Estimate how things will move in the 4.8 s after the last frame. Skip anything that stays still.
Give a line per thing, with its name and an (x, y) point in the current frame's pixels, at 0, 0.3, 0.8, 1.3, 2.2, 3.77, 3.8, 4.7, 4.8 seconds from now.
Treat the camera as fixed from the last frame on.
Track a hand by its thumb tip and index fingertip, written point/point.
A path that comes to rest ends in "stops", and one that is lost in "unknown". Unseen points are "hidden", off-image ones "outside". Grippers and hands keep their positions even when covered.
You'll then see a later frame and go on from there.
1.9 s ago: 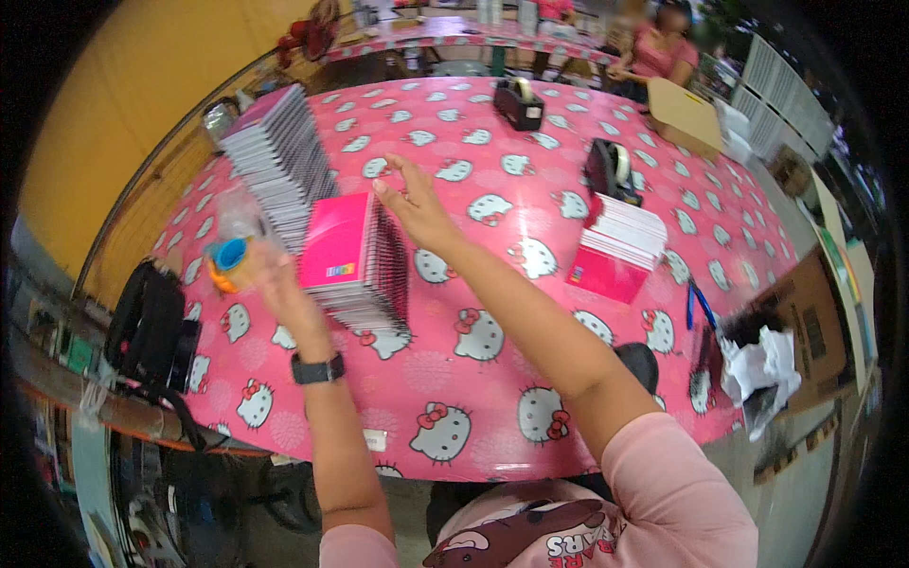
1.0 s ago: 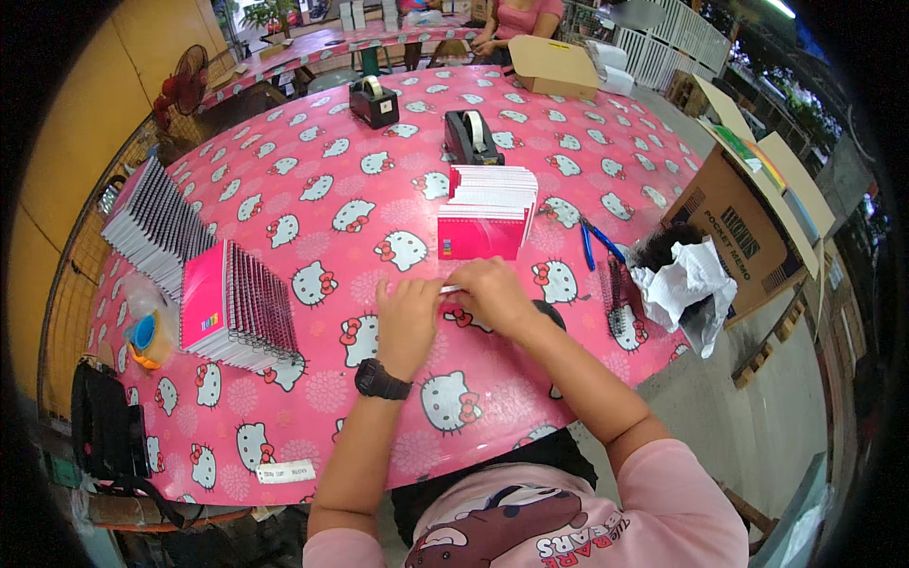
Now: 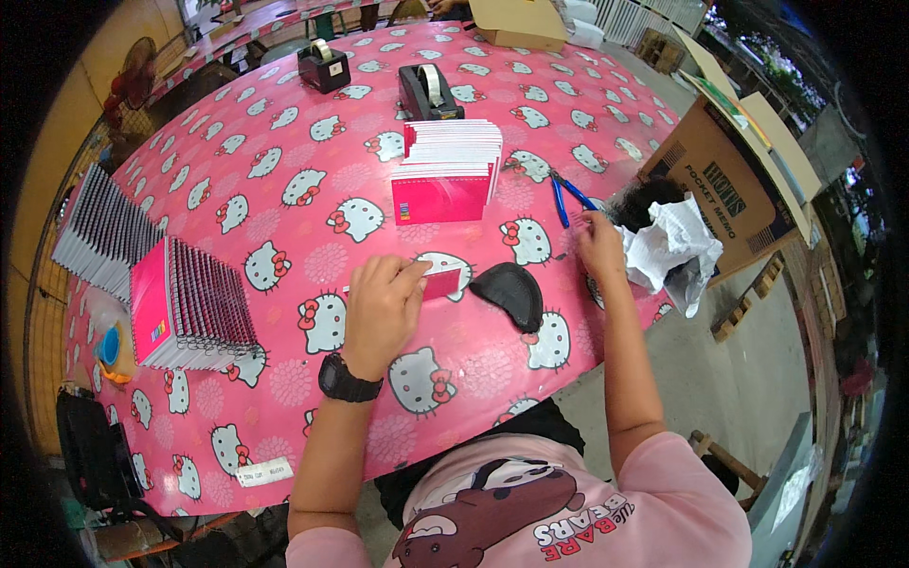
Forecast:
pink pocket notebook: (423, 285) (423, 292) (427, 298) (407, 294) (399, 305) (411, 297) (415, 297) (426, 291) (423, 291)
black rubber pad: (510, 294) (510, 294) (510, 294) (510, 294) (509, 329) (449, 266) (452, 262) (431, 251) (437, 248)
black spiral coil: (579, 241) (485, 268) (478, 284) (471, 292) (473, 314) (469, 307) (458, 299) (429, 284) (431, 282)
left hand: (421, 284)/(428, 265) (418, 290)/(424, 277) (424, 292)/(427, 281) (459, 313)/(455, 290) (470, 316)/(459, 297) (414, 288)/(378, 246) (416, 291)/(383, 253) (421, 288)/(391, 270) (419, 285)/(389, 267)
right hand: (584, 227)/(588, 214) (506, 267)/(497, 252) (488, 291)/(482, 275) (483, 288)/(466, 276) (513, 358)/(491, 297) (451, 273)/(442, 269) (455, 266)/(445, 262) (419, 262)/(424, 235) (416, 266)/(417, 227)

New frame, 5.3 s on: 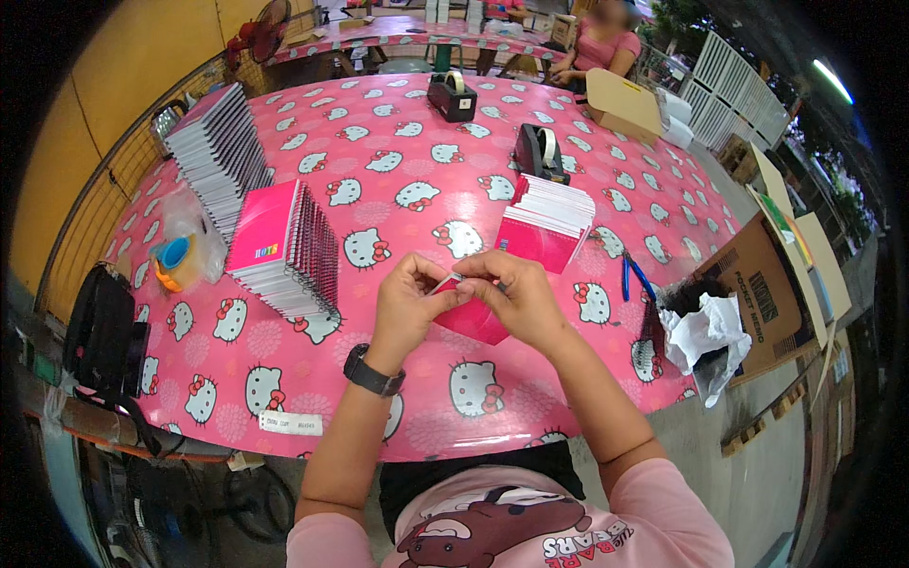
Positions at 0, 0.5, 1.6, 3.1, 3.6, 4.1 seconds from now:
pink pocket notebook: (470, 312) (415, 314) (271, 219) stops
pink pocket notebook: (535, 244) (535, 244) (535, 244) (512, 320) (484, 335) (475, 340)
black spiral coil: (469, 284) (414, 285) (300, 208) (296, 218) stops
left hand: (463, 293)/(440, 276) (419, 294)/(396, 283) (251, 220)/(246, 213) (544, 331)/(567, 293) (488, 338)/(501, 324) (492, 338)/(491, 327)
right hand: (463, 286)/(459, 267) (406, 300)/(409, 278) (304, 165)/(297, 174) (538, 326)/(541, 304) (632, 320)/(644, 314) (641, 317)/(645, 303)

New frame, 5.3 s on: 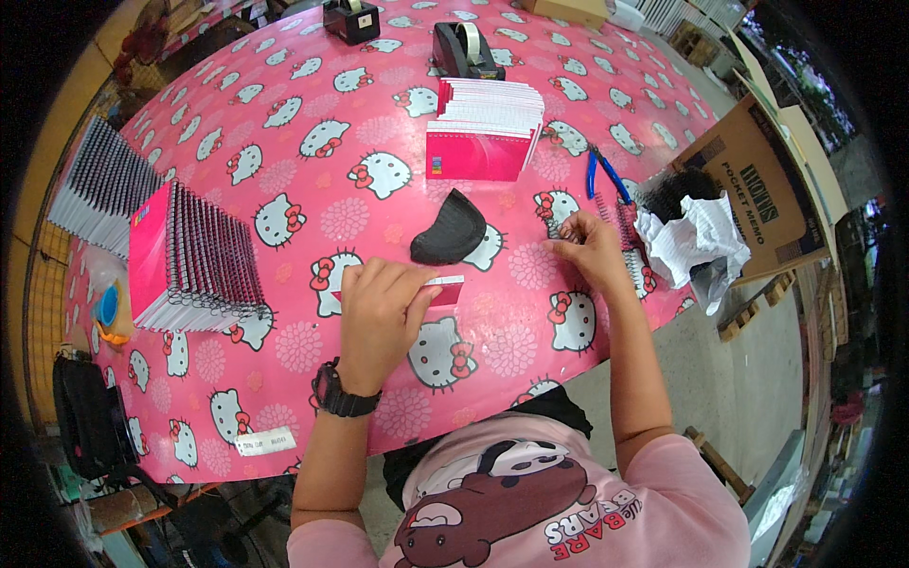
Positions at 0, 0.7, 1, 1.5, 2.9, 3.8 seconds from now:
pink pocket notebook: (426, 294) (426, 293) (426, 293) (424, 291) (406, 305) (431, 312)
black rubber pad: (450, 231) (450, 231) (450, 231) (450, 231) (493, 257) (491, 281)
black spiral coil: (552, 227) (558, 230) (558, 220) (498, 274) (508, 321) (503, 329)
right hand: (549, 242)/(560, 235) (541, 245)/(552, 239) (547, 229)/(549, 224) (487, 286)/(478, 272) (497, 272)/(477, 245) (493, 317)/(474, 287)

